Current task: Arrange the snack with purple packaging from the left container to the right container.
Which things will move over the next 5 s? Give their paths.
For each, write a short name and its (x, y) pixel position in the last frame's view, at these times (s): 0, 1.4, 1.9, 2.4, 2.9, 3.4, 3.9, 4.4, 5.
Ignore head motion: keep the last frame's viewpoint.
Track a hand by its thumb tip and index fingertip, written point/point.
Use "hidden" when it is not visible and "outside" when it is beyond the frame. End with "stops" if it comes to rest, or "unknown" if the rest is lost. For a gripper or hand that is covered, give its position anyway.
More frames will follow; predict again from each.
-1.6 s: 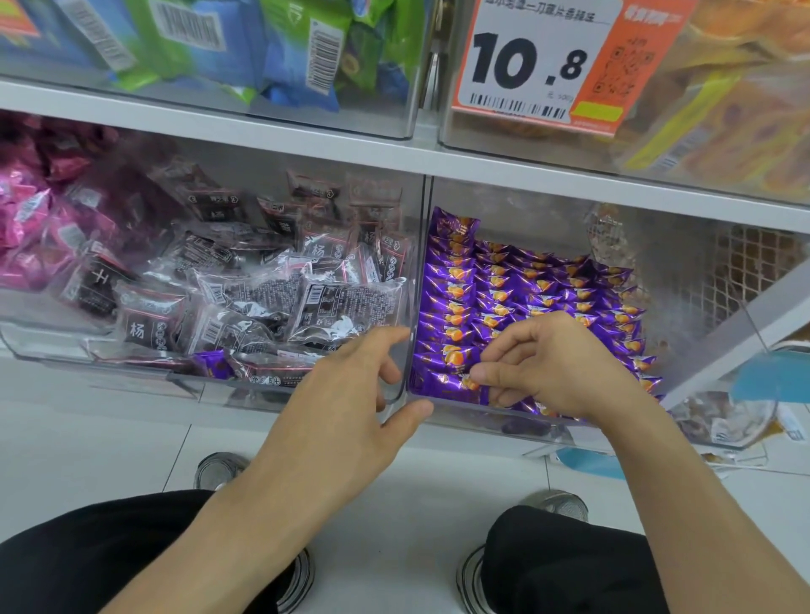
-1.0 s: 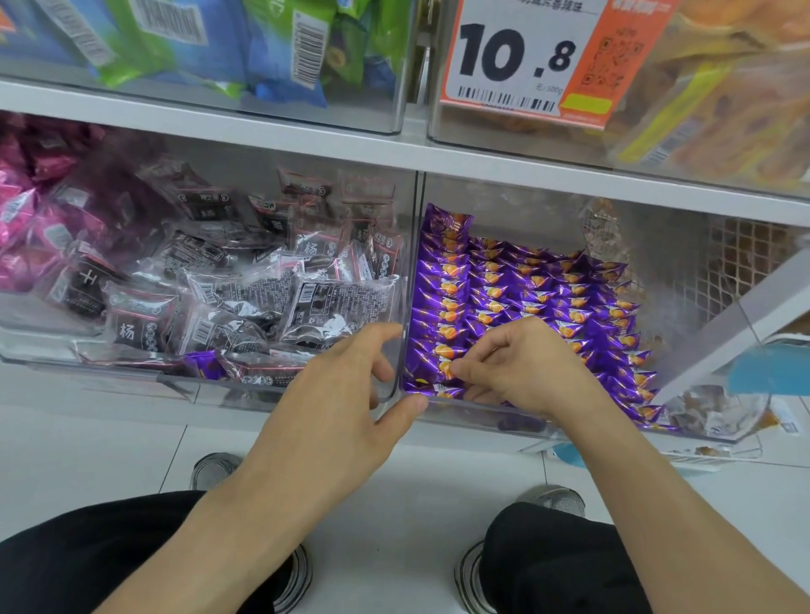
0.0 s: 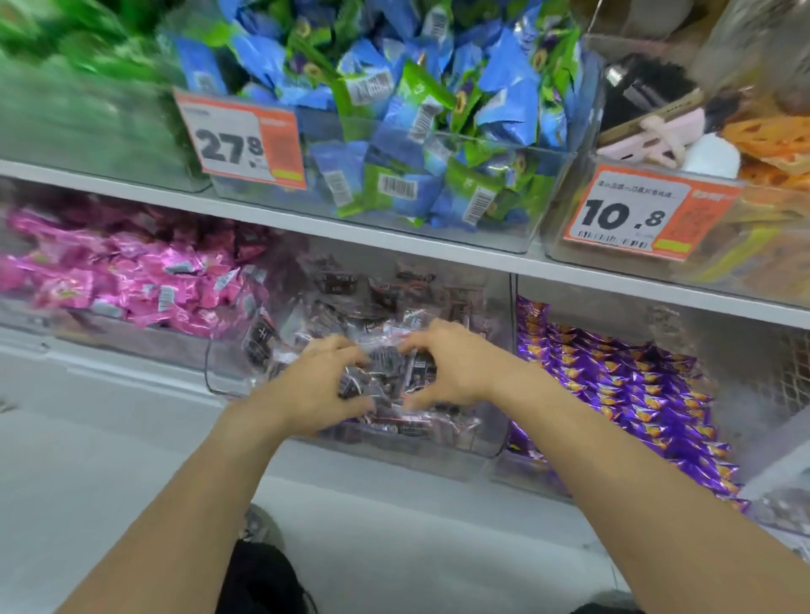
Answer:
purple wrapped candy: hidden (365, 405) (369, 406) (301, 300) (311, 305) (443, 366) (611, 362) (571, 323) (567, 324)
left hand: (375, 402)/(370, 364) (351, 395)/(336, 408) (355, 406)/(352, 398) (289, 310)/(279, 316) (310, 315)/(299, 322) (429, 344)/(426, 343) (535, 391)/(531, 345) (530, 413)/(519, 346) (530, 409)/(525, 348)
right hand: (403, 408)/(399, 347) (433, 348)/(398, 336) (433, 397)/(417, 377) (348, 388)/(357, 309) (385, 399)/(387, 393) (444, 394)/(450, 361) (612, 384)/(609, 366) (576, 324)/(587, 317) (577, 320)/(585, 320)

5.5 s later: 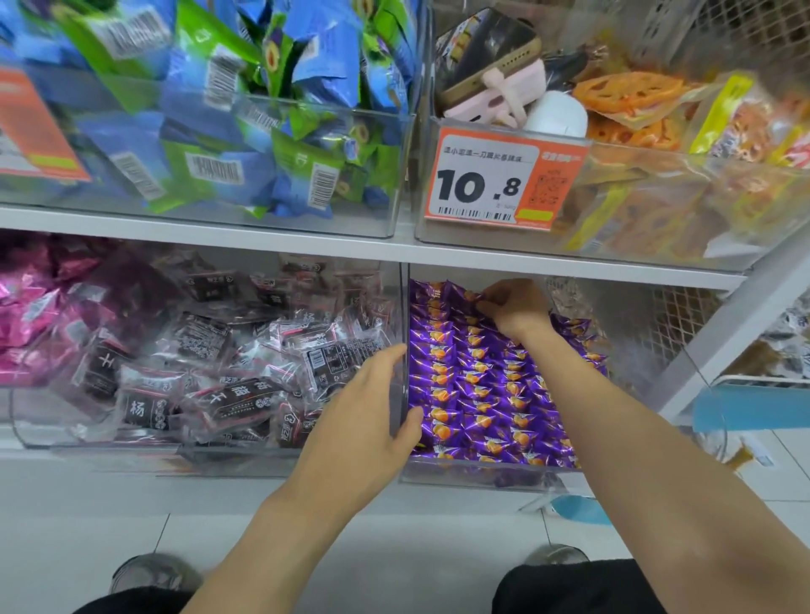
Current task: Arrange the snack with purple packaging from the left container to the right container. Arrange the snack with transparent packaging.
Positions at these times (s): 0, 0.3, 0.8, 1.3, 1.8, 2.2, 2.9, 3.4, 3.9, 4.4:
bunch of clear dried-fruit packets: hidden hidden hidden hidden hidden hidden hidden (218, 286) (211, 285) (180, 314)
left hand: (424, 403)/(408, 337) (426, 404)/(409, 335) (428, 406)/(409, 336) (431, 407)/(411, 338) (432, 414)/(411, 333) (280, 423)/(273, 367) (207, 409)/(214, 372) (200, 403)/(209, 358) (196, 384)/(197, 354) (188, 348)/(100, 278)
right hand: (480, 300)/(483, 298) (483, 297)/(482, 295) (479, 291)/(477, 293) (482, 293)/(481, 293) (493, 292)/(500, 286) (317, 406)/(316, 393) (212, 367)/(216, 327) (230, 261)/(225, 253) (226, 287)/(227, 257) (191, 294)/(219, 280)

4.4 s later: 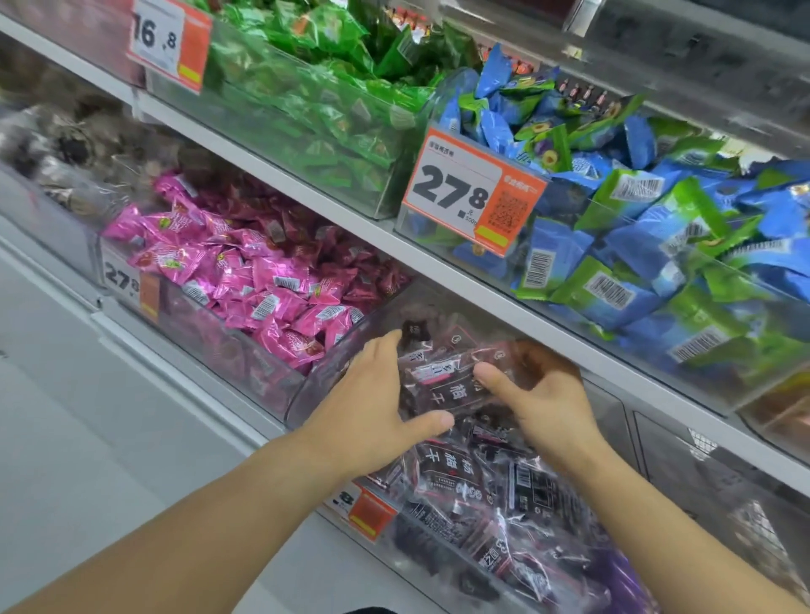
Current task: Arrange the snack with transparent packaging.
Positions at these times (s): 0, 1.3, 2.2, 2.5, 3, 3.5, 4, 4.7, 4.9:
bunch of clear dried-fruit packets: (449, 377) (393, 367) (396, 382) (395, 376) (469, 391) (453, 341) (443, 345) (468, 362) (466, 360)
left hand: (456, 413)/(407, 318) (405, 378)/(355, 374) (404, 397)/(357, 359) (406, 379)/(351, 337) (446, 394)/(411, 347) (433, 435)/(423, 401) (429, 382)/(420, 377) (432, 379)/(412, 360) (420, 364)/(410, 356)
right hand: (471, 366)/(483, 363) (419, 360)/(420, 345) (420, 323)/(418, 317) (441, 305)/(446, 325) (469, 400)/(462, 399) (429, 344)/(449, 338) (435, 343)/(447, 346) (472, 362)/(478, 346) (485, 370)/(477, 345)

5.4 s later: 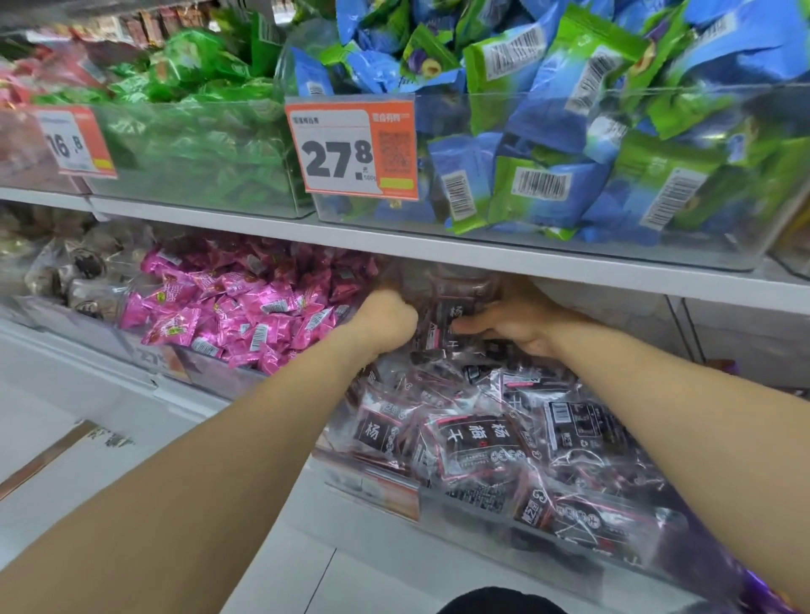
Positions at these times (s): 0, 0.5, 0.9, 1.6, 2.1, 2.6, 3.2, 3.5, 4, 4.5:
bunch of clear dried-fruit packets: (453, 319) (434, 319) (427, 329) (424, 337) (409, 334) (412, 336) (418, 335) (415, 333) hidden hidden
clear snack packet with black label: hidden hidden hidden hidden hidden hidden hidden (422, 391) (412, 350) (425, 341)
left hand: (404, 304)/(408, 284) (429, 389)/(422, 390) (424, 394)/(420, 400) (432, 379)/(421, 402) (433, 385)/(430, 393) (432, 386)/(429, 392) (420, 367)/(409, 337) (395, 426)/(399, 397) (402, 405)/(389, 398) (375, 367)/(385, 373)
right hand: (451, 338)/(455, 300) (421, 333)/(436, 305) (406, 348)/(435, 323) (417, 345)/(447, 304) (400, 331)/(439, 305) (417, 334)/(428, 298) (430, 329)/(441, 311) (439, 391)/(433, 380) (407, 376)/(410, 329) (432, 338)/(433, 299)

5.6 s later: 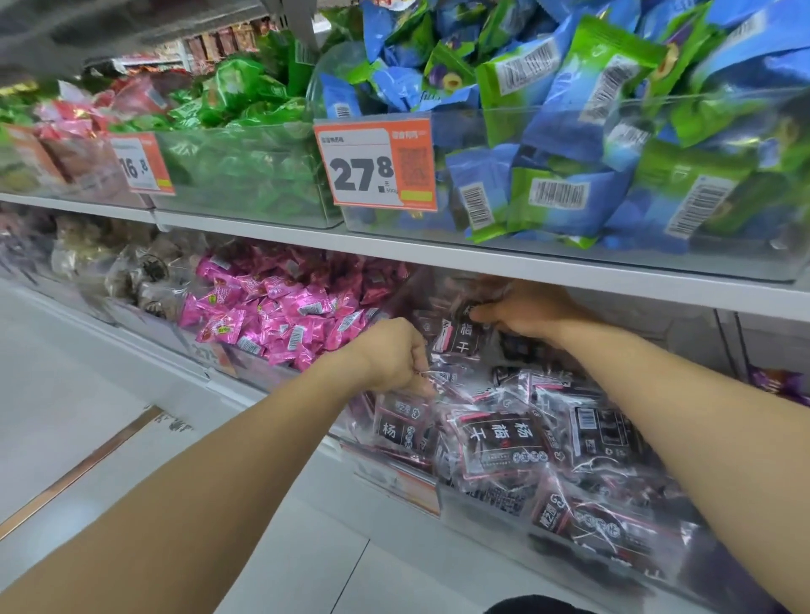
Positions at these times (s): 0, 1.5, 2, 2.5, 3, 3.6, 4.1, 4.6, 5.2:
clear snack packet with black label: (453, 334) (423, 331) (423, 331) hidden hidden hidden hidden hidden hidden
clear snack packet with black label: hidden (431, 366) (425, 368) (405, 364) (410, 325) (434, 380) (460, 371) (463, 382) (453, 421)
clear snack packet with black label: hidden hidden hidden (379, 396) (350, 377) (357, 364) (426, 349) (426, 368) (434, 392)
left hand: (433, 393)/(422, 371) (409, 400)/(408, 370) (396, 406)/(402, 385) (390, 408)/(393, 396) (320, 339)/(318, 351) (335, 305)/(345, 326) (370, 338)/(384, 344) (385, 351)/(396, 347) (447, 402)/(448, 343)
right hand: (448, 323)/(463, 294) (421, 355)/(444, 348) (412, 352)/(437, 352) (386, 377)/(379, 349) (433, 302)/(445, 313) (462, 414)/(491, 408) (460, 374)/(473, 351) (450, 384)/(474, 393) (408, 457)/(424, 346)

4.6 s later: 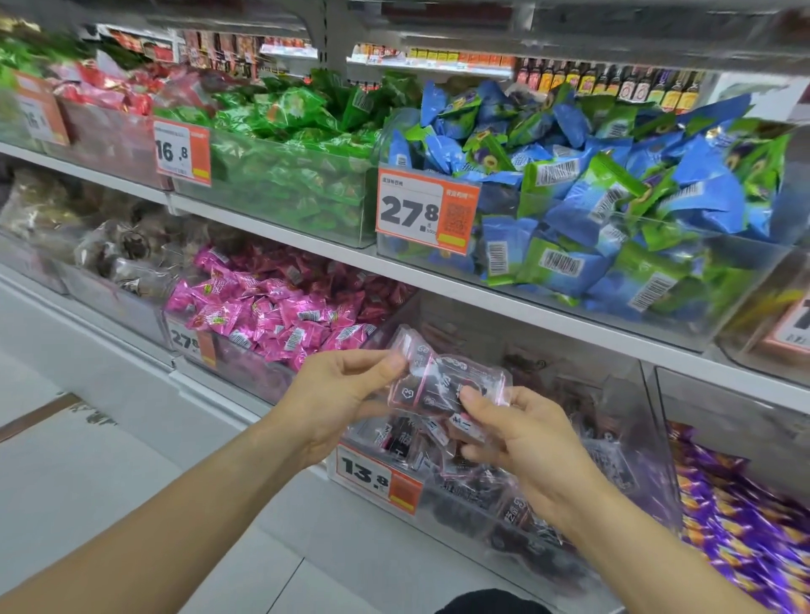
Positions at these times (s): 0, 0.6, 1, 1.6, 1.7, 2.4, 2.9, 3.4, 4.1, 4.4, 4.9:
clear snack packet with black label: (463, 395) (459, 423) (491, 389) (473, 395) (473, 396) (468, 381) (403, 397) (412, 406) (404, 389) (409, 395) (408, 365)
clear snack packet with black label: (433, 380) (447, 398) hidden hidden hidden hidden hidden hidden hidden hidden hidden
left hand: (403, 360)/(405, 359) (457, 407)/(461, 360) (419, 397)/(423, 380) (400, 461)/(398, 442) (419, 450)/(399, 450) (453, 464)/(443, 415) (395, 413)/(394, 342) (409, 432)/(424, 374) (390, 421)/(412, 377) (358, 441)/(390, 396) (383, 423)/(417, 363)
right hand: (456, 395)/(468, 406) (425, 447)/(437, 361) (463, 382)/(488, 372) (451, 368)/(462, 363) (451, 364)/(466, 365) (471, 343)/(463, 344) (376, 409)/(407, 394) (418, 433)/(422, 397) (409, 397)/(427, 382) (401, 391)/(428, 382) (412, 367)/(426, 347)

